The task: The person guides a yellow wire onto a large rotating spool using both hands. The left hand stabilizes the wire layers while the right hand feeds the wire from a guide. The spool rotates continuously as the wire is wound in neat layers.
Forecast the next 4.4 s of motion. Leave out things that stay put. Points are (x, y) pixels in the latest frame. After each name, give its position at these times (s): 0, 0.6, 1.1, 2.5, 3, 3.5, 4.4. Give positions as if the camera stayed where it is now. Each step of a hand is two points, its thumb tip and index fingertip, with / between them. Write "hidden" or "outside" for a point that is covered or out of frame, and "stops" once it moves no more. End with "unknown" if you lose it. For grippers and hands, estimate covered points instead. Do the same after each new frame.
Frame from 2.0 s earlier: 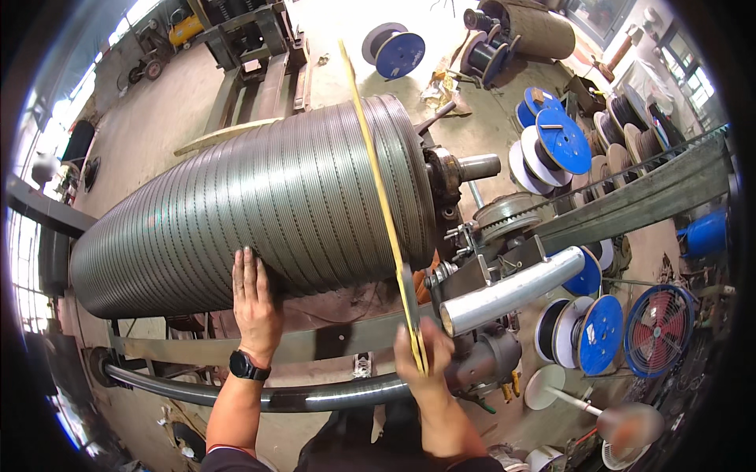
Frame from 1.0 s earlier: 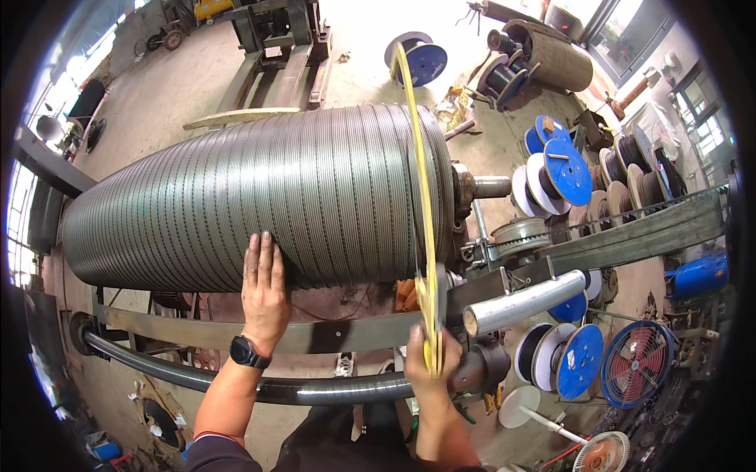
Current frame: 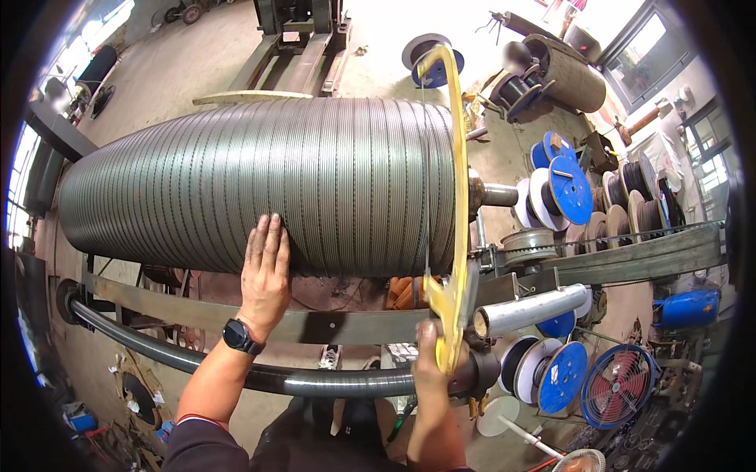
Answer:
yellow hacksaw: (461, 210) (450, 205) (463, 191) (462, 227) (452, 200) (458, 219) (459, 225)
right hand: (423, 327)/(424, 326) (416, 328)/(424, 324) (424, 313)/(425, 313) (424, 339)/(426, 345) (424, 318)/(426, 322) (422, 331)/(420, 331) (429, 334)/(427, 338)

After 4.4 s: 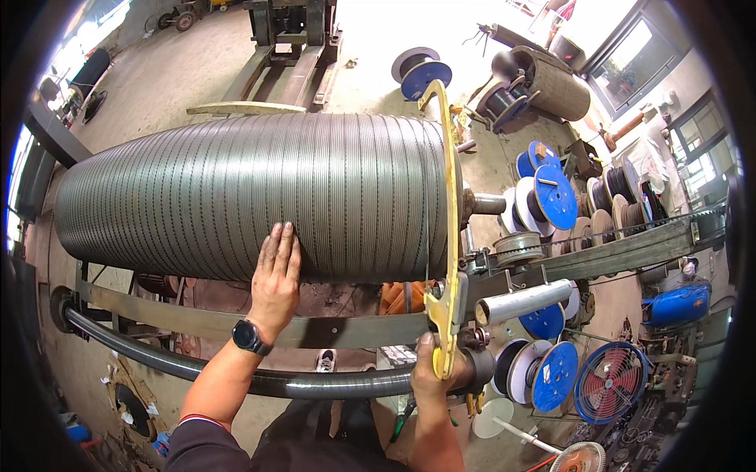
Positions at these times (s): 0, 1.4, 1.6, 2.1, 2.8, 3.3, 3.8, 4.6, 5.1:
yellow hacksaw: (452, 230) (441, 202) (440, 202) (443, 207) (444, 204) (443, 241) (439, 229) (440, 220) (449, 211)
left hand: (286, 266)/(294, 235) (272, 262)/(285, 230) (273, 263)/(286, 233) (275, 274)/(289, 240) (280, 290)/(291, 258) stops
right hand: (429, 331)/(427, 335) (424, 292)/(420, 294) (422, 295)/(420, 295) (421, 306)/(426, 302) (416, 311)/(421, 308) (422, 340)/(424, 334) (418, 336)/(422, 336) (422, 332)/(424, 337) (425, 319)/(425, 323)

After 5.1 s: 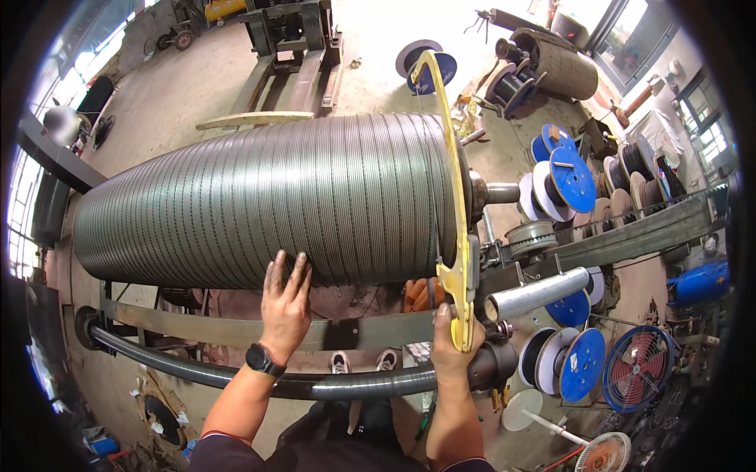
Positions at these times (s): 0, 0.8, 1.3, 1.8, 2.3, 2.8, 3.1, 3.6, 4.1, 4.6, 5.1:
yellow hacksaw: (458, 203) (452, 204) (455, 223) (453, 231) (452, 212) (450, 190) (454, 219) (452, 225) (449, 225) (451, 221) (461, 223)
left hand: (297, 293)/(306, 265) (297, 291)/(306, 264) (296, 294)/(305, 263) (300, 276)/(296, 213) (306, 266)/(306, 199) (304, 251)/(305, 183) (304, 239)/(307, 175) (305, 243)/(302, 172) (304, 253)/(299, 171) (307, 256)/(302, 170) (314, 257)/(309, 176)
right hand: (442, 315)/(443, 319) (437, 316)/(442, 317) (441, 330)/(445, 328) (440, 338)/(445, 338) (440, 318)/(444, 316) (438, 296)/(441, 296) (441, 322)/(442, 322) (440, 329)/(444, 338) (439, 332)/(443, 337) (442, 329)/(443, 335) (445, 331)/(443, 335)

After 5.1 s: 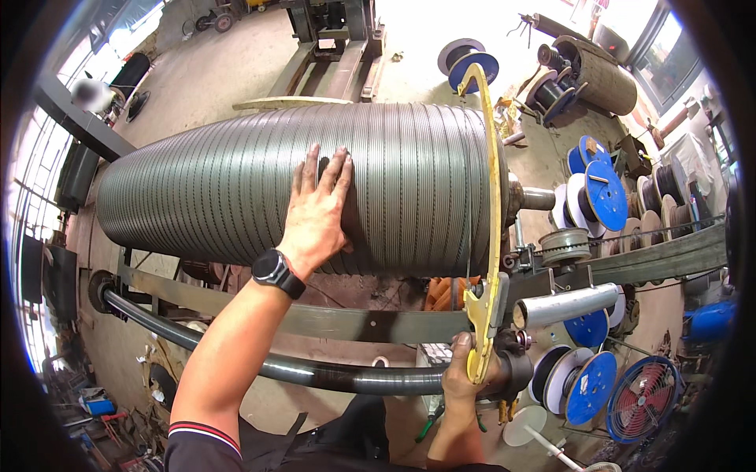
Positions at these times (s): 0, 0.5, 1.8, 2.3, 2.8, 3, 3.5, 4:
yellow hacksaw: (495, 224) (493, 229) (482, 237) (494, 216) (497, 207) (495, 233) (497, 207) (497, 199)
left hand: (342, 242)/(345, 159) (327, 239)/(338, 179) (325, 247)/(339, 193) (327, 244)/(344, 189) (326, 244)/(343, 188) (327, 246)/(343, 189) stops
right hand: (465, 335)/(462, 339) (458, 345)/(456, 345) (448, 352)/(449, 347) (456, 332)/(457, 331) (466, 319)/(458, 322) (456, 337)/(456, 336) (462, 317)/(460, 316) (463, 312)/(460, 318)

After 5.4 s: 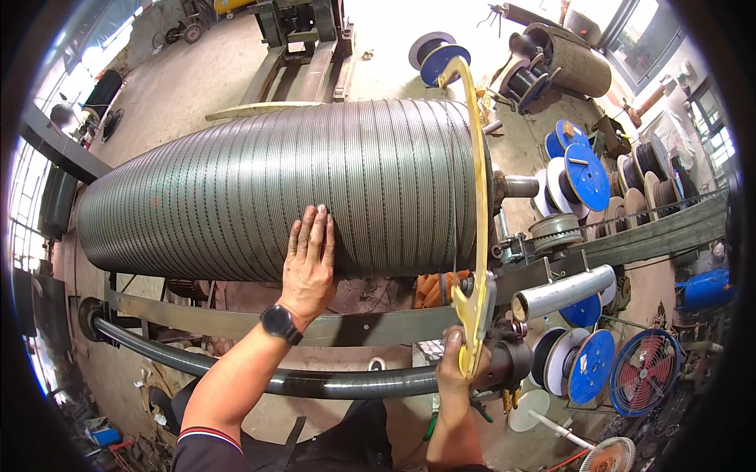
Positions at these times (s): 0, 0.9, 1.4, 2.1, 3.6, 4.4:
yellow hacksaw: (482, 218) (475, 192) (476, 197) (470, 189) (474, 219) (476, 220)
right hand: (451, 324)/(453, 322) (452, 309)/(453, 310) (455, 311)/(451, 314) (455, 303)/(452, 308) (448, 331)/(451, 329) (451, 334)/(452, 333)

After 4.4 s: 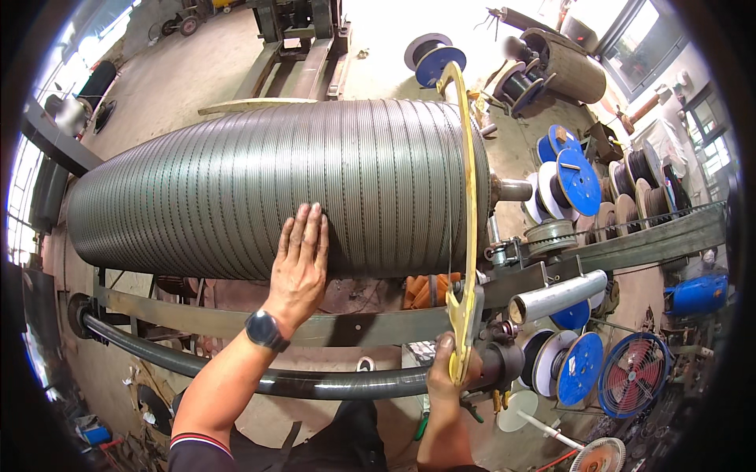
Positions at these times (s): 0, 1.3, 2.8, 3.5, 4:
yellow hacksaw: (471, 224) (471, 195) (462, 203) (465, 224) (478, 229)
left hand: (313, 262)/(320, 217) (306, 260)/(315, 206) (320, 273)/(318, 236) (317, 276)/(314, 207) (306, 252)/(315, 189)
right hand: (444, 336)/(445, 335) (444, 312)/(447, 313) (454, 315)/(455, 318) (450, 340)/(454, 340) (449, 343)/(444, 345)

